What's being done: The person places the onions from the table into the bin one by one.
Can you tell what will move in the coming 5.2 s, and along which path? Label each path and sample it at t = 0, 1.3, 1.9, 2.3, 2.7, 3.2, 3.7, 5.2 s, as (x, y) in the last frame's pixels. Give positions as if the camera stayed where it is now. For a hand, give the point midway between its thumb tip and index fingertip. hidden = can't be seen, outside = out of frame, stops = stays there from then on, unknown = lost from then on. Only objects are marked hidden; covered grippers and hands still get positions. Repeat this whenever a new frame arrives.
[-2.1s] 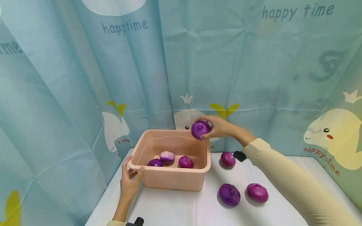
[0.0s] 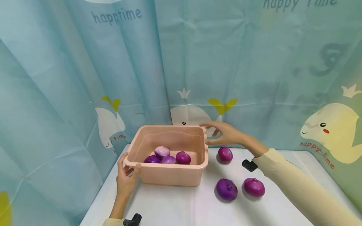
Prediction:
magenta onion: (254, 187) (254, 187) (255, 187) (254, 187) (254, 187) (254, 162) (253, 135) (197, 128)
right hand: (203, 135) (254, 176) (253, 184) (253, 186) (252, 185) (252, 163) (251, 137) (194, 129)

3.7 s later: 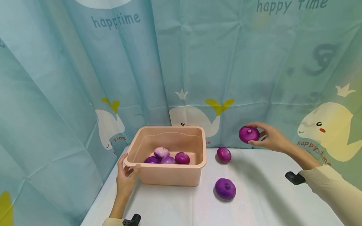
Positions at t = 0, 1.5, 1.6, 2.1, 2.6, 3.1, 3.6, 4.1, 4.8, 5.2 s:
magenta onion: (249, 134) (195, 128) (191, 128) (178, 134) (178, 141) (169, 155) stops
right hand: (248, 136) (192, 129) (188, 130) (175, 136) (174, 135) (177, 131) (199, 132) (216, 137) (224, 154) (223, 155)

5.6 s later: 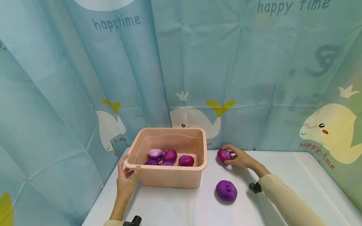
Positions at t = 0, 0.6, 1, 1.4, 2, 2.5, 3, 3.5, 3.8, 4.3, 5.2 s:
small magenta onion: (225, 156) (224, 150) (226, 139) (225, 127) (212, 123) (190, 129) (178, 134) (175, 148) (183, 153) stops
right hand: (224, 157) (222, 153) (223, 142) (223, 129) (209, 125) (187, 132) (175, 138) (175, 135) (178, 134) (196, 137) (229, 165)

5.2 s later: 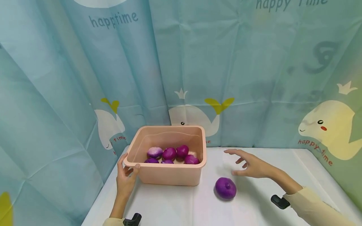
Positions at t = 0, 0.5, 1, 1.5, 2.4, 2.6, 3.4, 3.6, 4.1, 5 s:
large dark purple onion: (226, 188) (226, 188) (225, 188) (225, 186) (229, 138) (228, 130) (211, 122) (201, 123) (179, 127) (176, 156)
right hand: (228, 163) (228, 180) (225, 188) (225, 187) (226, 140) (227, 132) (209, 122) (199, 123) (176, 129) (174, 131)

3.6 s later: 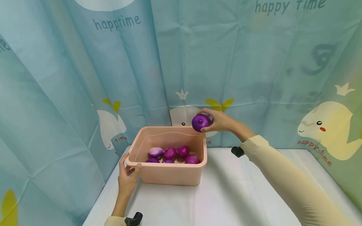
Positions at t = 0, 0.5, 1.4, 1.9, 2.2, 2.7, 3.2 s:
large dark purple onion: (201, 123) (180, 128) (177, 156) stops
right hand: (199, 124) (177, 129) (175, 131) (180, 131) (183, 131) (202, 134) (238, 134)

